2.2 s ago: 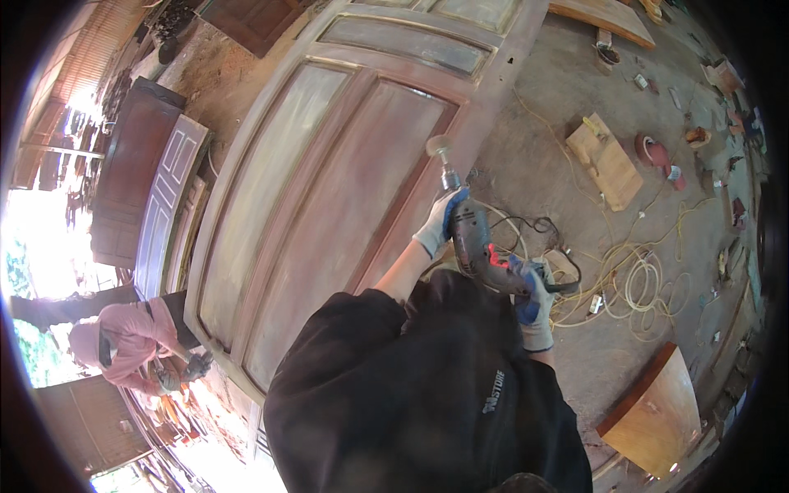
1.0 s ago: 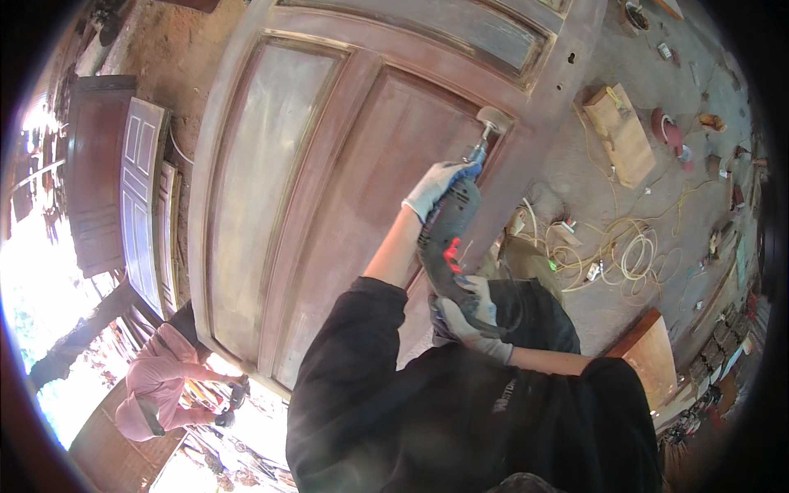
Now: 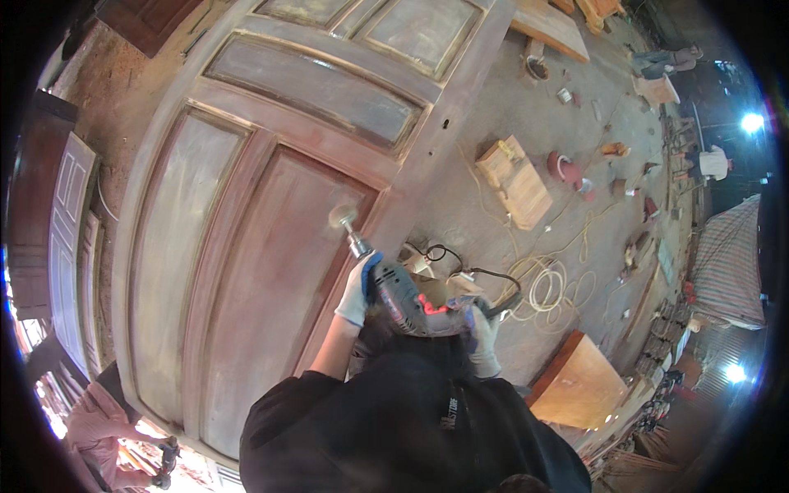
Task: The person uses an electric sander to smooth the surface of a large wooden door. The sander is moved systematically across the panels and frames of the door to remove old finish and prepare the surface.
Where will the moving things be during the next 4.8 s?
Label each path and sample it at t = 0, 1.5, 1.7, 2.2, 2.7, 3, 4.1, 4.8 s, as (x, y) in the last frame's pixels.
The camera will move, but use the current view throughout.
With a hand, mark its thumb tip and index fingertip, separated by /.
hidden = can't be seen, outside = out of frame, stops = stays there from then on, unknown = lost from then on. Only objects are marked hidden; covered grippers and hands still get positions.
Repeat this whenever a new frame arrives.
dark gray electric drill with sanding wheel: (397, 292) (481, 169) (485, 159) (483, 174) (479, 176) (468, 189) (492, 140) (501, 135)
left hand: (372, 254)/(377, 257) (436, 149)/(434, 149) (448, 136)/(446, 136) (439, 150)/(438, 152) (433, 154)/(433, 156) (424, 169)/(425, 170) (457, 118)/(453, 120) (458, 117)/(468, 117)
right hand: (462, 309)/(464, 300) (531, 140)/(527, 152) (540, 140)/(536, 150) (535, 146)/(529, 158) (530, 147)/(526, 160) (524, 154)/(518, 167) (544, 110)/(538, 120) (540, 95)/(538, 101)

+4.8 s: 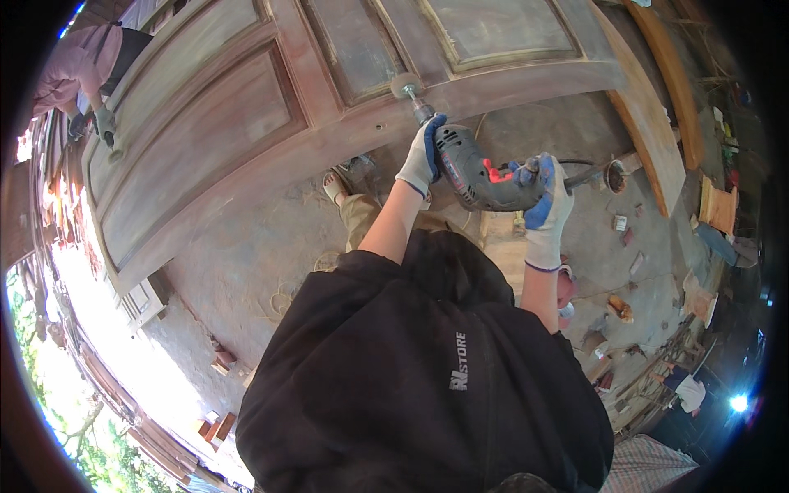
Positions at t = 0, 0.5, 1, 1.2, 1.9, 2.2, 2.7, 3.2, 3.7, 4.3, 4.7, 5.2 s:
dark gray electric drill with sanding wheel: (462, 165) (413, 178) (433, 180) (400, 195) (391, 191) (388, 202) (381, 203) (389, 197) (390, 199) (397, 195) (437, 178) (424, 182)
left hand: (443, 116)/(456, 125) (391, 134)/(403, 139) (423, 133)/(426, 134) (386, 146)/(393, 144) (375, 143)/(383, 146) (365, 158)/(374, 158) (358, 161)/(364, 161) (367, 153)/(373, 151) (365, 160)/(371, 159) (380, 144)/(384, 147) (427, 128)/(428, 132) (404, 137)/(407, 141)
right hand: (545, 158)/(535, 162) (495, 176)/(484, 185) (510, 207)/(494, 214) (485, 207)/(470, 213) (465, 194)/(454, 202) (466, 195)/(456, 203) (456, 209)/(447, 220) (461, 207)/(452, 218) (467, 205)/(458, 215) (475, 204)/(464, 215) (509, 206)/(493, 210) (499, 202)/(487, 207)

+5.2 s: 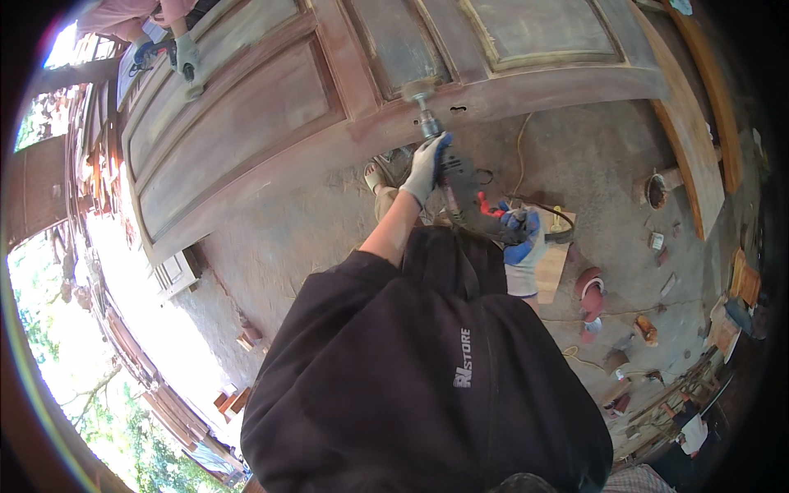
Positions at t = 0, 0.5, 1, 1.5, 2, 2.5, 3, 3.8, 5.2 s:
dark gray electric drill with sanding wheel: (457, 184) (451, 192) (476, 173) (442, 175) (471, 166) (477, 165) (469, 170) (448, 174) (442, 170)
left hand: (440, 135)/(444, 139) (428, 144)/(434, 147) (459, 120)/(461, 129) (420, 126)/(424, 135) (453, 112)/(463, 123) (459, 112)/(474, 124) (453, 116)/(465, 124) (434, 121)/(450, 133) (424, 121)/(442, 132)
right hand: (532, 211)/(520, 216) (533, 203)/(521, 213) (554, 192)/(540, 202) (523, 184)/(511, 194) (539, 190)/(527, 199) (540, 186)/(529, 196) (542, 186)/(530, 196) (524, 186)/(512, 192) (516, 191)/(502, 200)

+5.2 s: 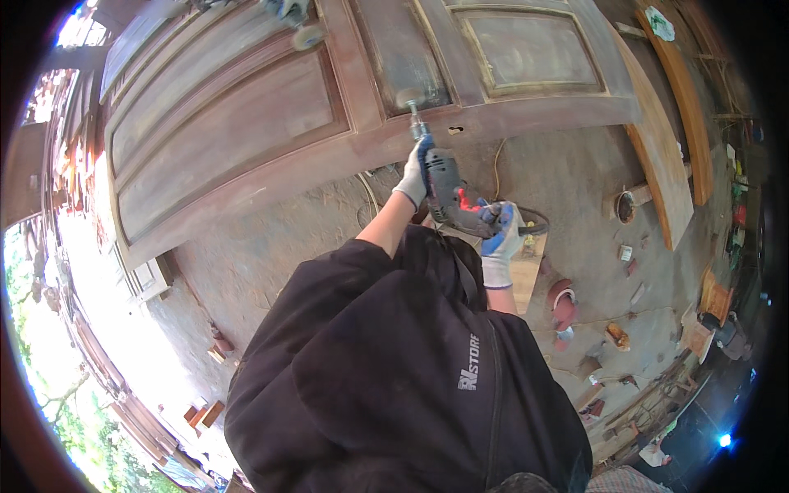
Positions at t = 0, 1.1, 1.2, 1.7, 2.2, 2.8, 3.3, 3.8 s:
dark gray electric drill with sanding wheel: (443, 184) (441, 192) (446, 184) (424, 208) (408, 193) (494, 186) (468, 96) (468, 86)
left hand: (427, 138)/(442, 150) (418, 147)/(439, 156) (419, 143)/(440, 150) (402, 171)/(410, 170) (365, 194)/(372, 186) (436, 226)/(443, 209) (423, 94)/(426, 93) (423, 88)/(425, 87)
right hand: (511, 206)/(497, 213) (510, 203)/(500, 213) (517, 185)/(508, 195) (508, 214)/(499, 226) (470, 150)/(475, 164) (540, 123)/(535, 126) (514, 33)/(519, 46) (504, 22)/(509, 36)

